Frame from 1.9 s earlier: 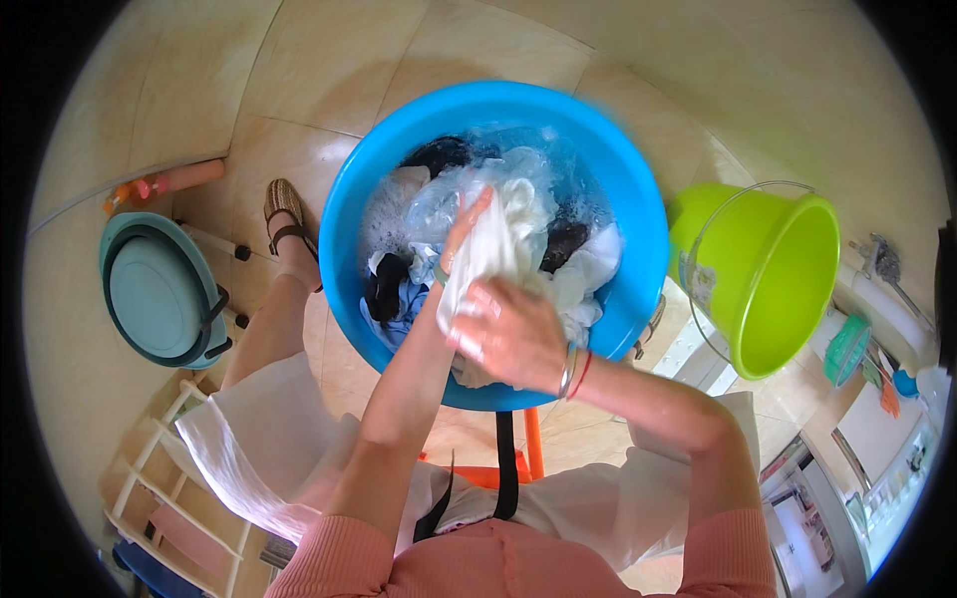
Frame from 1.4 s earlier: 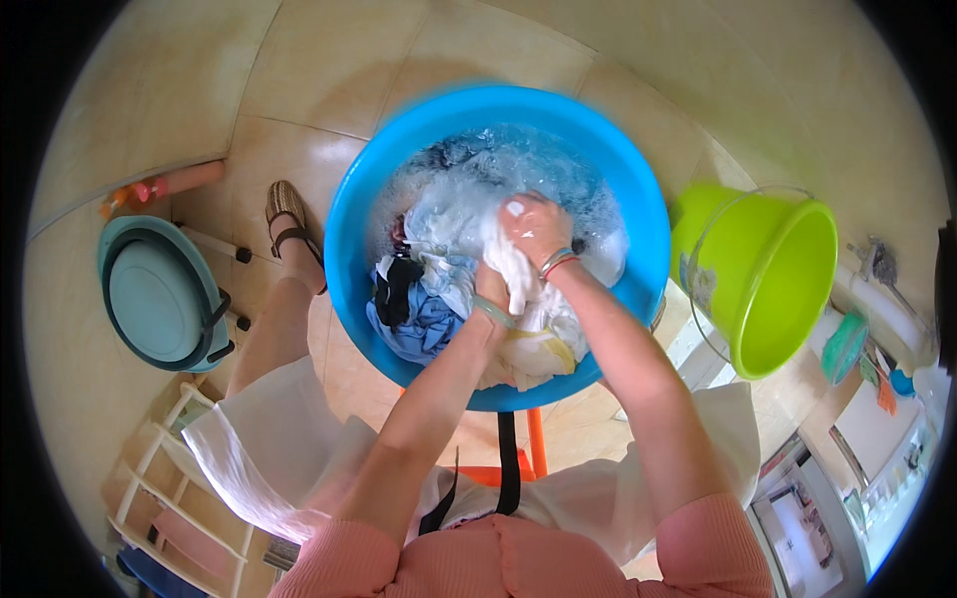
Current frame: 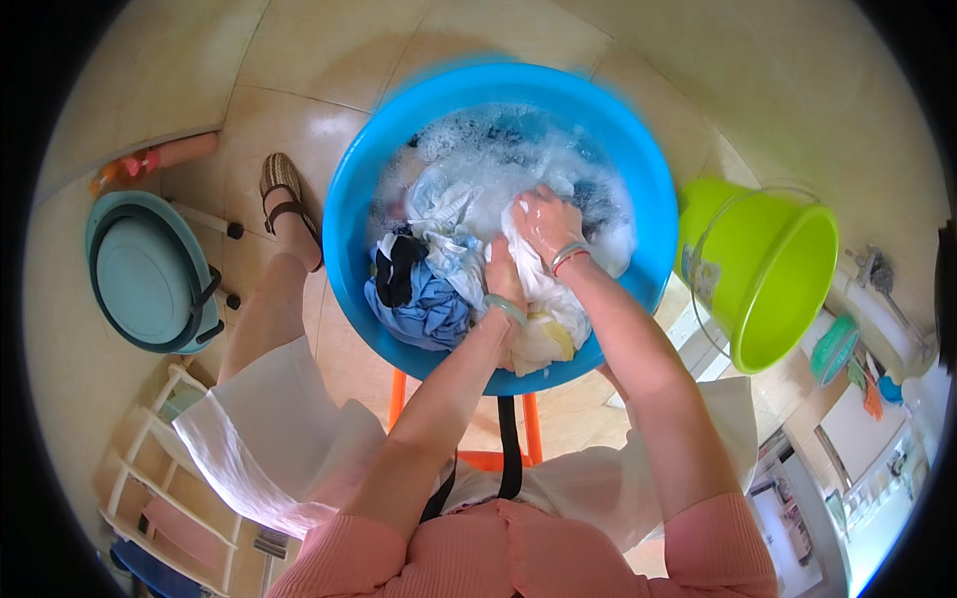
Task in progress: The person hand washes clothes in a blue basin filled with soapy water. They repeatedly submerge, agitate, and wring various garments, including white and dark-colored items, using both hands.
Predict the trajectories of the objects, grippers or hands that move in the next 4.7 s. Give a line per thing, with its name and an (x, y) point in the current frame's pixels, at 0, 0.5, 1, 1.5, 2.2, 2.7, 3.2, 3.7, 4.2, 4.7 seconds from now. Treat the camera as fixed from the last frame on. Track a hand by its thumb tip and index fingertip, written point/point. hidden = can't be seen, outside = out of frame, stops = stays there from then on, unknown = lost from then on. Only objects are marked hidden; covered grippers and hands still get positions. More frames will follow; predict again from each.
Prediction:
white garment: (529, 269) (523, 263) (506, 223) (518, 242) (508, 201) (519, 235) (502, 224) (515, 247) stops
left hand: (497, 237)/(518, 235) (508, 237)/(520, 234) (494, 229)/(512, 218) (493, 242)/(510, 225) (502, 226)/(513, 212) (498, 234)/(514, 232) (490, 223)/(512, 210) (498, 221)/(516, 215) stops
right hand: (520, 205)/(523, 205) (510, 212)/(515, 215) (491, 242)/(498, 246) (494, 269)/(504, 272) (492, 220)/(500, 229) (496, 263)/(503, 261) (489, 255)/(505, 255) (500, 204)/(507, 208) (500, 180)/(501, 183) (501, 190)/(505, 195)

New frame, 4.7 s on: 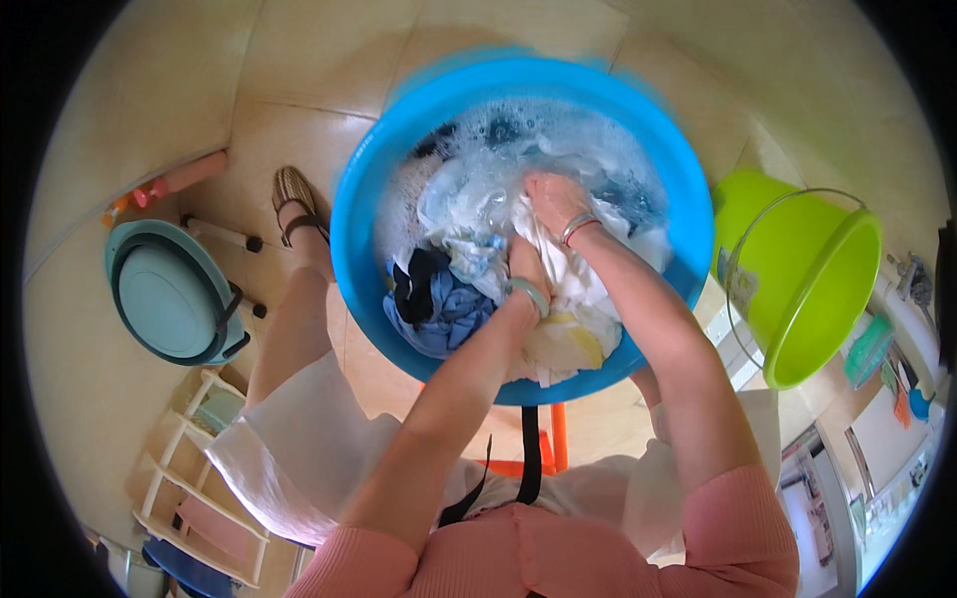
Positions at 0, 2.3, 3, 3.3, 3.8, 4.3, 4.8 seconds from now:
white garment: (550, 254) (541, 259) (536, 250) (535, 215) (533, 228) (548, 235) (528, 164)
left hand: (529, 221)/(550, 212) (525, 222)/(543, 209) (518, 221)/(533, 216) (530, 234)/(540, 224) (528, 234)/(544, 220) (497, 223)/(518, 205) (510, 170)/(498, 121)
right hand: (526, 190)/(531, 194) (537, 193)/(544, 193) (531, 191)/(536, 191) (524, 232)/(529, 233) (516, 280)/(525, 281) (569, 164)/(560, 166) (565, 172)/(565, 145)

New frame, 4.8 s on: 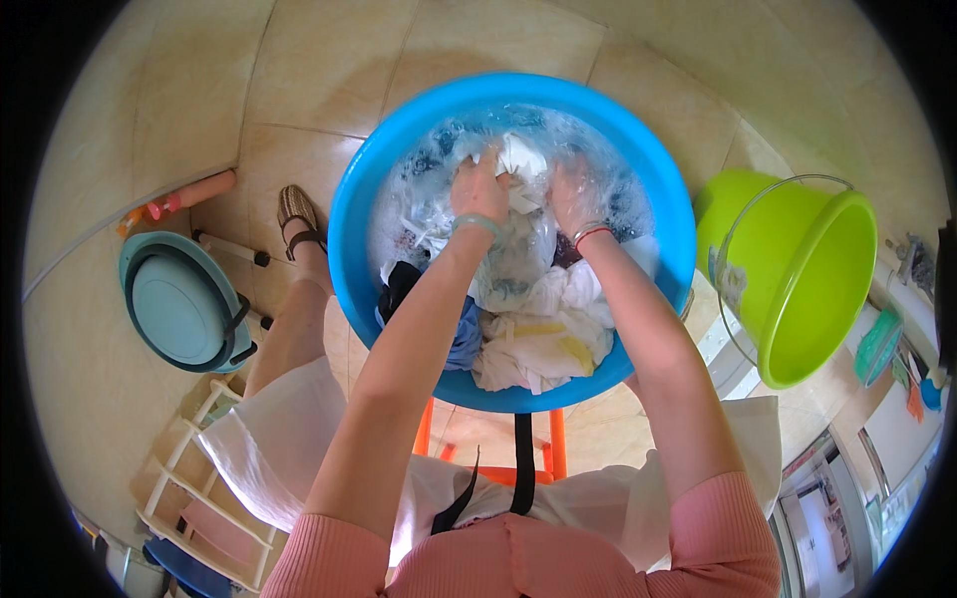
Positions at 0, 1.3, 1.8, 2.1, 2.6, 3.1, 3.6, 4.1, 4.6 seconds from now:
white garment: (520, 176) (545, 252) (543, 249) (531, 268) (533, 274) (536, 235) (538, 244) (529, 272) (537, 261)
left hand: (502, 182)/(490, 135) (511, 245)/(534, 249) (513, 240)/(532, 240) (503, 238)/(521, 232) (508, 242)/(524, 236) (520, 248)/(529, 245) (507, 239)/(527, 229) stops
right hand: (556, 184)/(556, 157) (514, 288)/(524, 292) (509, 293)/(518, 294) (508, 205)/(515, 206) (510, 218)/(522, 224) (505, 262)/(514, 262) (505, 278)/(516, 281) (508, 207)/(515, 205) (514, 190)/(522, 190)

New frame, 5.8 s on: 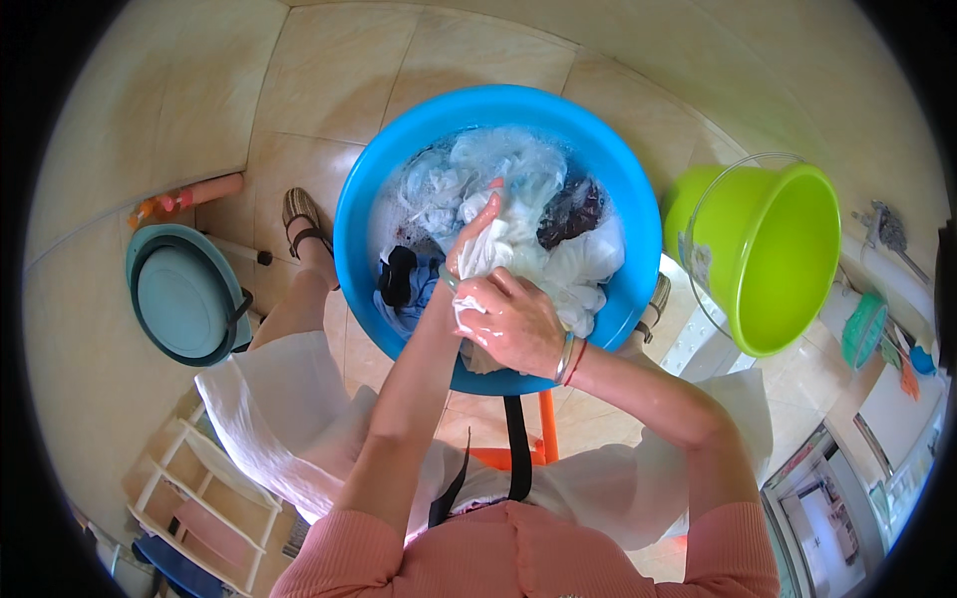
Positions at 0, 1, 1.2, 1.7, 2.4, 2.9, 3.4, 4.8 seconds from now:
white garment: (502, 248) (497, 267) (513, 270) (576, 275) (525, 251) (518, 248) (509, 249) (530, 281)
left hand: (490, 195)/(512, 192) (434, 225)/(491, 208) (427, 220)/(477, 203) (484, 246)/(449, 227) (441, 293)/(439, 289) (487, 315)/(472, 281) (398, 219)/(435, 207) (467, 253)/(491, 264)
right hand: (465, 330)/(471, 317) (529, 278)/(541, 248) (592, 271)/(587, 271) (674, 281)/(621, 245) (600, 268)/(613, 247) (576, 251)/(578, 249) (594, 233)/(590, 236) (578, 246)/(582, 254)

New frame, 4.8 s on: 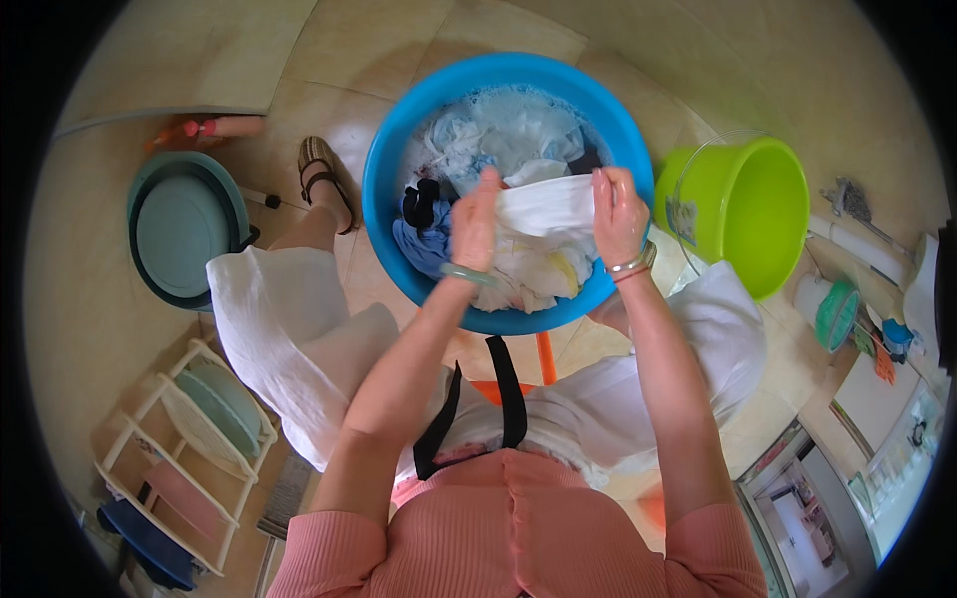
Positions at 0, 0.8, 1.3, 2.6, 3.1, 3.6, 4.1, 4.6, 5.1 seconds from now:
white garment: (546, 208) (517, 212) (564, 185) (581, 191) (545, 183) (554, 181) (576, 193) (550, 212) (557, 203)
left hand: (496, 176)/(512, 193) (467, 179)/(459, 178) (489, 170)/(494, 171) (526, 193)/(528, 183) (496, 152)/(514, 140) (473, 147)/(502, 126) (509, 154)/(538, 190) (530, 187)/(540, 198) (497, 162)/(520, 175)
right hand: (588, 180)/(589, 191) (574, 212)/(576, 207) (672, 162)/(669, 158) (658, 168)/(627, 149) (598, 194)/(602, 175) (600, 177)/(602, 135) (527, 204)/(531, 199) (557, 166)/(560, 172) (598, 157)/(580, 169)

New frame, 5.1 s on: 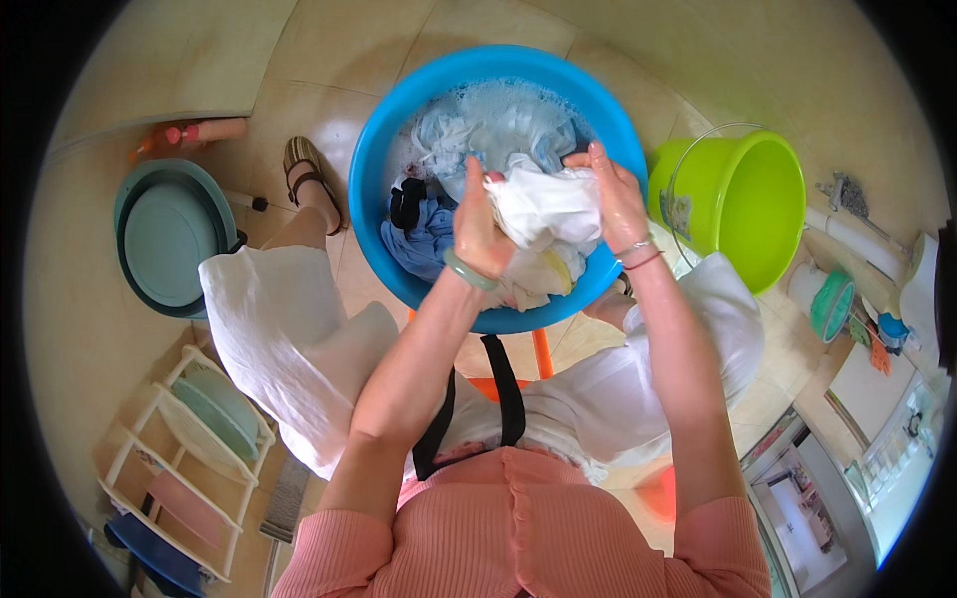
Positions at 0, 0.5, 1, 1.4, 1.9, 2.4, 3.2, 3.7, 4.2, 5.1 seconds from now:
white garment: (544, 203) (549, 194) (566, 208) (549, 196) (546, 210) (532, 226) (549, 179) (532, 156) (502, 156) (497, 149)
left hand: (481, 163)/(506, 176) (477, 151)/(505, 148) (519, 194)/(535, 197) (502, 190)/(521, 198) (492, 195)/(510, 194) (516, 191)/(525, 193) (497, 150)/(518, 154) (497, 111)/(545, 107) (384, 137)/(410, 120) (479, 151)/(490, 130)
right hand: (586, 155)/(567, 167) (579, 181)/(574, 156) (492, 214)/(509, 216) (502, 212)/(511, 218) (474, 233)/(484, 236) (526, 191)/(531, 186) (618, 149)/(611, 132) (523, 208)/(527, 164) (600, 163)/(597, 142) (508, 157)/(510, 138)

